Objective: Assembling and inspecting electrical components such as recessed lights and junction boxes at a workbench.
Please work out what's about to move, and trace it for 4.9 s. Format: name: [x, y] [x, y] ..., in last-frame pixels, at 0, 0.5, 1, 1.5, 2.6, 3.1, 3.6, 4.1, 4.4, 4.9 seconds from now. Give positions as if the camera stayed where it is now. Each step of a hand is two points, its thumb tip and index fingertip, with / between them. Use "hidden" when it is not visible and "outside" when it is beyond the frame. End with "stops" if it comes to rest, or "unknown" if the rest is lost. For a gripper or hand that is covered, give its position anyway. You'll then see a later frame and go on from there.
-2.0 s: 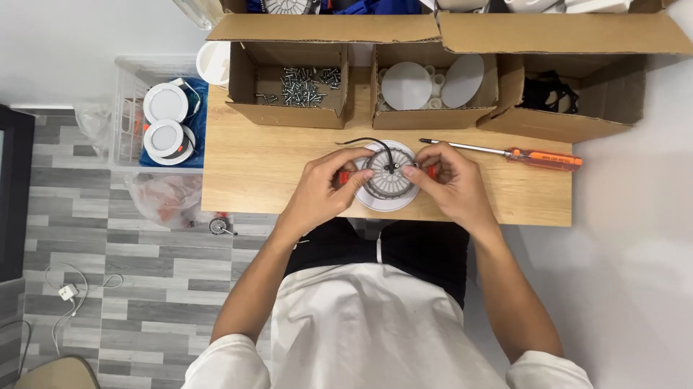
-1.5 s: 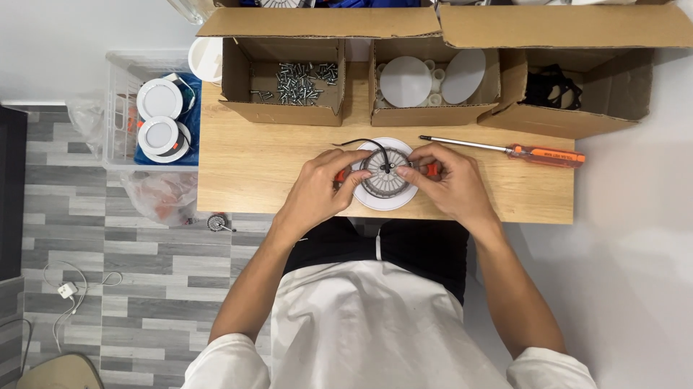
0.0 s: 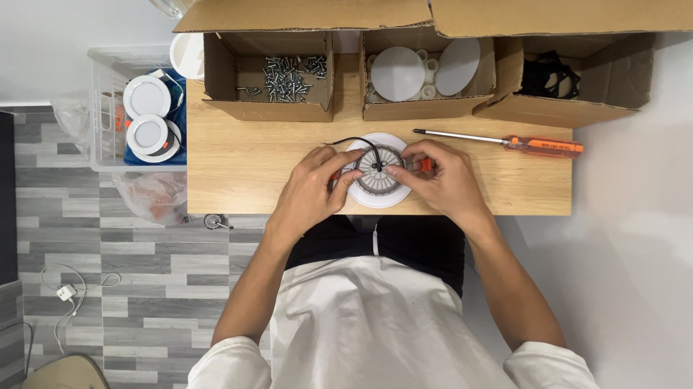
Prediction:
assembled white downlight with orange clips: [379, 171] [385, 173] [390, 175] [410, 218] [400, 223] [400, 226] [426, 230] [435, 225] [444, 227] [434, 229]
left hand: [363, 171]/[366, 154] [388, 201]/[392, 150] [388, 206]/[393, 150] [415, 256]/[414, 187] [396, 239]/[396, 192] [395, 247]/[396, 200] [429, 251]/[420, 208] [444, 246]/[435, 201] [462, 244]/[454, 204] [454, 260]/[438, 205]
right hand: [389, 171]/[400, 157] [388, 174]/[401, 159] [408, 174]/[418, 149] [395, 278]/[430, 165] [414, 278]/[414, 170] [407, 260]/[414, 172] [441, 251]/[419, 170] [453, 245]/[431, 167] [455, 240]/[425, 168] [459, 251]/[434, 166]

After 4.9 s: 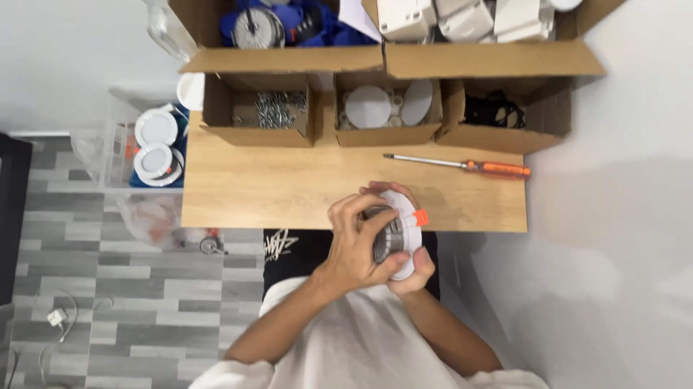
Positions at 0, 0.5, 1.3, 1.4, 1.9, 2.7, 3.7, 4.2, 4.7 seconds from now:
assembled white downlight with orange clips: [394, 233] [352, 215] [351, 214] [354, 221] [352, 229] [347, 218] [119, 114] [159, 123] [157, 128]
left hand: [410, 261]/[398, 212] [335, 229]/[334, 186] [322, 221]/[322, 191] [319, 228]/[327, 204] [313, 222]/[321, 219] [312, 221]/[313, 208] [116, 126]/[111, 129] [162, 128]/[154, 131] [153, 129]/[161, 124]
right hand: [414, 252]/[397, 180] [314, 236]/[351, 170] [373, 226]/[382, 193] [376, 226]/[382, 200] [378, 227]/[382, 218] [367, 223]/[369, 208] [332, 221]/[331, 184] [325, 220]/[327, 195] [330, 233]/[330, 202]

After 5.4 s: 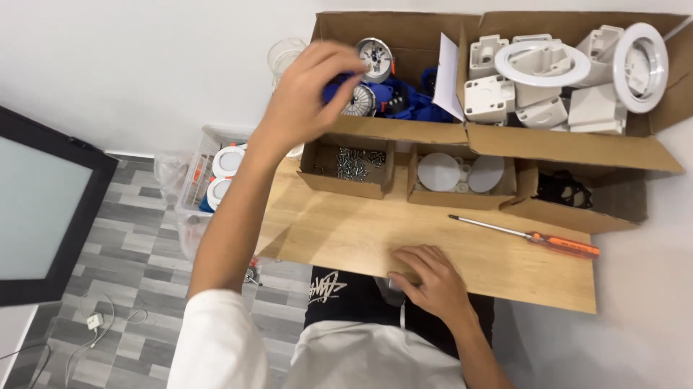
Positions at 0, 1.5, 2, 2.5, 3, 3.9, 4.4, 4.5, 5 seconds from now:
gray LED housing with orange clips: [374, 59] [340, 202] [336, 235] [340, 230] stops
white trim ring: [541, 63] [541, 63] [548, 63] [574, 40] [489, 204] [431, 258] stops
left hand: [358, 75]/[364, 70] [324, 171]/[343, 169] [323, 220]/[333, 214] [326, 217]/[333, 212] [344, 248]/[345, 232] [432, 297]/[424, 235] [432, 298]/[423, 235] [434, 299]/[423, 236] [435, 291]/[424, 232]
right hand: [389, 275]/[394, 255] [401, 272]/[401, 261] [528, 108]/[548, 79] [598, 39]/[603, 35] [541, 220]/[554, 210] [455, 194]/[457, 172] [428, 187]/[449, 164] [429, 190]/[451, 168] [437, 184]/[462, 164]

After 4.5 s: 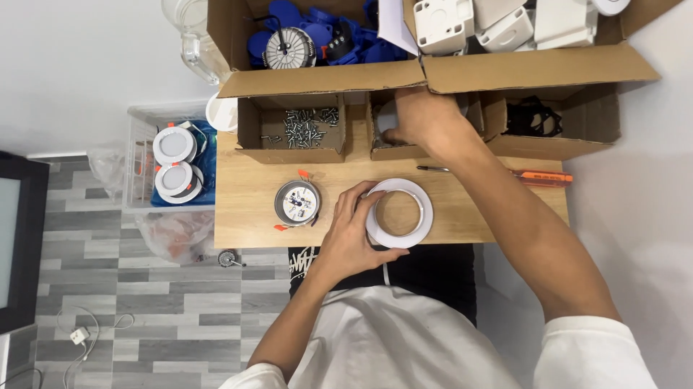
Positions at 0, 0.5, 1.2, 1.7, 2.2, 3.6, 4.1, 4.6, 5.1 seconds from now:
white diffuser disc: [391, 117] [401, 112] [414, 185] [410, 205] [405, 208] [396, 204] stops
left hand: [405, 257]/[386, 194] [406, 249]/[386, 190] [408, 248]/[381, 184] [409, 245]/[388, 184] [370, 220]/[378, 177] [363, 212]/[380, 191] [394, 224]/[387, 193] [395, 219]/[390, 196] [398, 224]/[395, 202]
right hand: [388, 141]/[408, 112] [392, 133]/[417, 105] [412, 216]/[411, 170] [413, 231]/[409, 192] [408, 234]/[404, 193] [405, 225]/[405, 209] [406, 217]/[404, 203] [403, 216]/[402, 205] [401, 217]/[398, 205]

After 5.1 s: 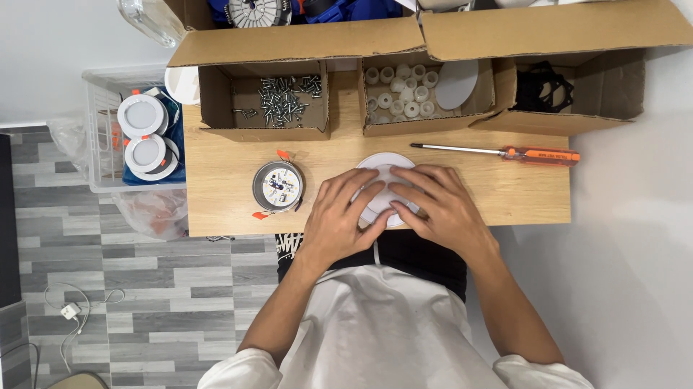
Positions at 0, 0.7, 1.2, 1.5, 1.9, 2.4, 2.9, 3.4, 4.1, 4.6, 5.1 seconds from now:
gray LED housing with orange clips: [278, 186] [278, 186] [278, 186] [278, 186] [278, 186] [278, 186] [278, 186] [278, 186] [327, 208] [398, 215] [389, 190]
left hand: [390, 210]/[386, 186] [397, 213]/[381, 175] [391, 223]/[384, 192] [385, 222]/[383, 207] [384, 223]/[384, 208] [385, 218]/[375, 193] [387, 220]/[376, 189] [327, 222]/[318, 198] [319, 233]/[309, 222] [370, 223]/[370, 201] [374, 190]/[374, 169]
right hand: [393, 201]/[389, 189] [397, 200]/[396, 180] [406, 193]/[402, 185] [401, 203]/[405, 204] [401, 203]/[403, 203] [399, 200]/[400, 190] [390, 208]/[390, 184] [399, 201]/[400, 183] [407, 201]/[407, 183] [422, 224]/[430, 193] [415, 186]/[412, 168]

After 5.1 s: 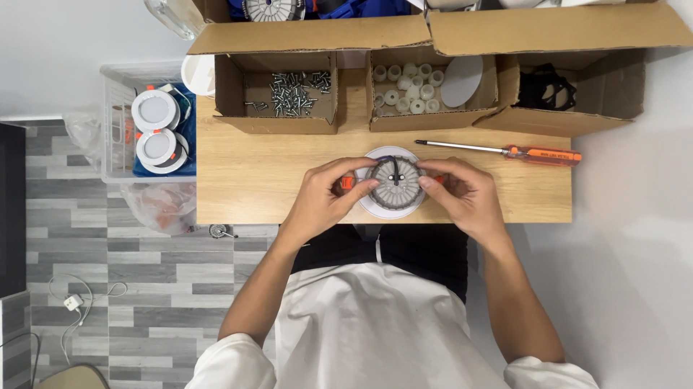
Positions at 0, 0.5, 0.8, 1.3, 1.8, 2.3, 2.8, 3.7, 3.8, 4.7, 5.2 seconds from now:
gray LED housing with orange clips: [394, 182] [391, 180] [390, 180] [390, 180] [389, 181] [390, 181] [395, 185] [394, 219] [392, 223] [393, 225] [404, 230]
white trim ring: [390, 183] [390, 183] [390, 183] [390, 183] [390, 183] [390, 183] [400, 188] [424, 218] [423, 221] [419, 228] [432, 234]
left hand: [380, 181]/[380, 161] [377, 180]/[380, 161] [376, 181]/[379, 161] [376, 181]/[378, 163] [375, 182]/[378, 163] [369, 183]/[362, 165] [400, 213]/[407, 161] [409, 252]/[410, 187] [409, 255]/[410, 192] [406, 256]/[412, 193] [410, 243]/[415, 202]
right hand: [420, 179]/[417, 162] [410, 190]/[412, 163] [409, 191]/[409, 164] [409, 190]/[410, 163] [407, 192]/[409, 165] [407, 195]/[409, 167] [406, 196]/[410, 166] [391, 274]/[434, 173] [389, 275]/[429, 178] [400, 284]/[418, 176] [424, 276]/[435, 185]

